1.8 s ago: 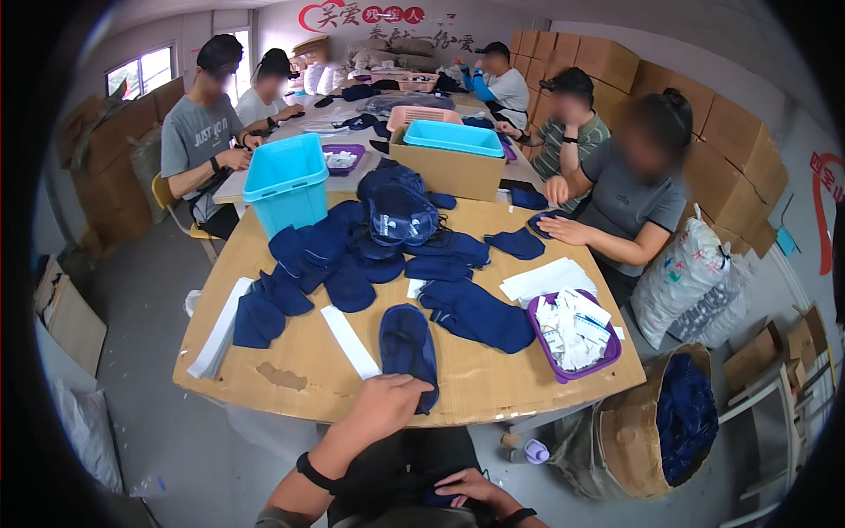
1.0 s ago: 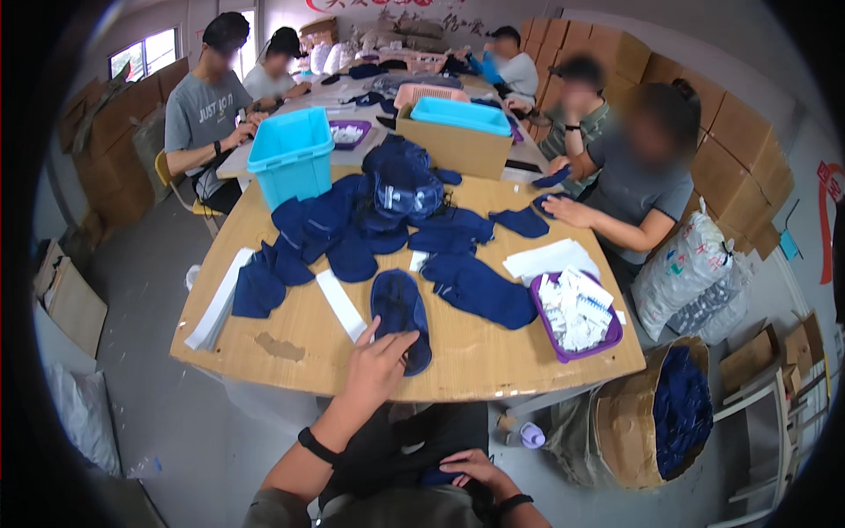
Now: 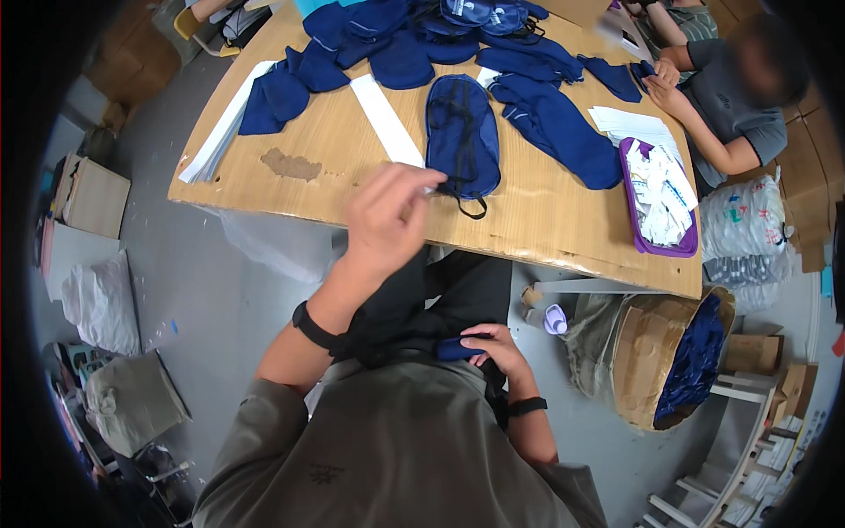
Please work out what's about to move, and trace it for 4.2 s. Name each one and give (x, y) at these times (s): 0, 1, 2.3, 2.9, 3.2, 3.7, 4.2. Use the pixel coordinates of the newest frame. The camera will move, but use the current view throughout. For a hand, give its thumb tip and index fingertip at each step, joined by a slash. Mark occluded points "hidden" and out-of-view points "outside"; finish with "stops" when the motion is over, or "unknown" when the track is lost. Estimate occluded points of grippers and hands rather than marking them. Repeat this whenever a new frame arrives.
white paper strip: (387, 123) (387, 123) (367, 132) stops
left hand: (415, 188)/(434, 169) (450, 202)/(460, 193) (460, 171)/(474, 160) (473, 191)/(476, 174) (463, 187)/(471, 166) (466, 204)/(463, 199) (477, 205)/(473, 199)
right hand: (463, 343)/(461, 336) (466, 342)/(461, 335) (471, 340)/(468, 333) (461, 347)/(459, 344) (460, 359)/(458, 350) (455, 358)/(451, 350) (462, 353)/(457, 344)

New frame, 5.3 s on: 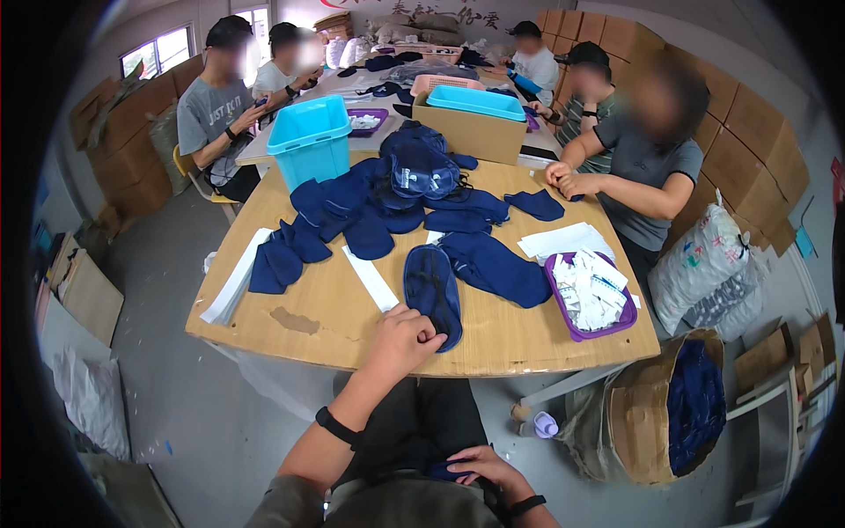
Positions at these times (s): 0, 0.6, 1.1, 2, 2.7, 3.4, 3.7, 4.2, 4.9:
navy eye mask with black straps: (432, 296) (435, 296) (432, 297) (422, 318) stops
folded navy socks: (446, 471) (449, 469) (452, 472) (450, 469) (463, 464) (438, 347) (433, 343) (431, 350) (432, 350)
left hand: (442, 338)/(427, 339) (437, 340)/(433, 333) (434, 351)/(439, 341) (419, 382)/(437, 361) (423, 382)/(433, 367) (428, 376)/(431, 368) (426, 377)/(430, 371) (424, 378)/(426, 373) (414, 365)/(418, 353)
right hand: (451, 467)/(447, 462) (453, 466)/(449, 461) (453, 467)/(449, 463) (452, 477)/(448, 465) (472, 475)/(469, 457) (450, 359)/(445, 338) (447, 354)/(443, 335) (446, 357)/(439, 340) (445, 374)/(435, 349)

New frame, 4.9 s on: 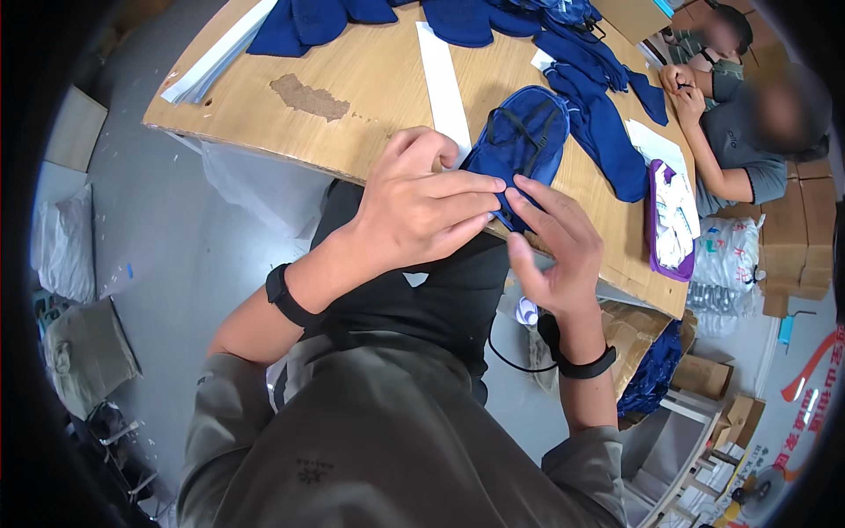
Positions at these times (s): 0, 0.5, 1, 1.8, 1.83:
navy eye mask with black straps: (518, 153) (519, 144) (518, 147) (509, 137) (503, 135)
left hand: (471, 208)/(490, 196) (495, 183)/(507, 168) (490, 185)/(497, 173) (480, 215)/(485, 205) (480, 217)/(485, 207)
right hand: (510, 237)/(514, 199) (522, 194)/(525, 174) (524, 199)/(523, 179) (527, 215)/(527, 169) (525, 214)/(523, 169)

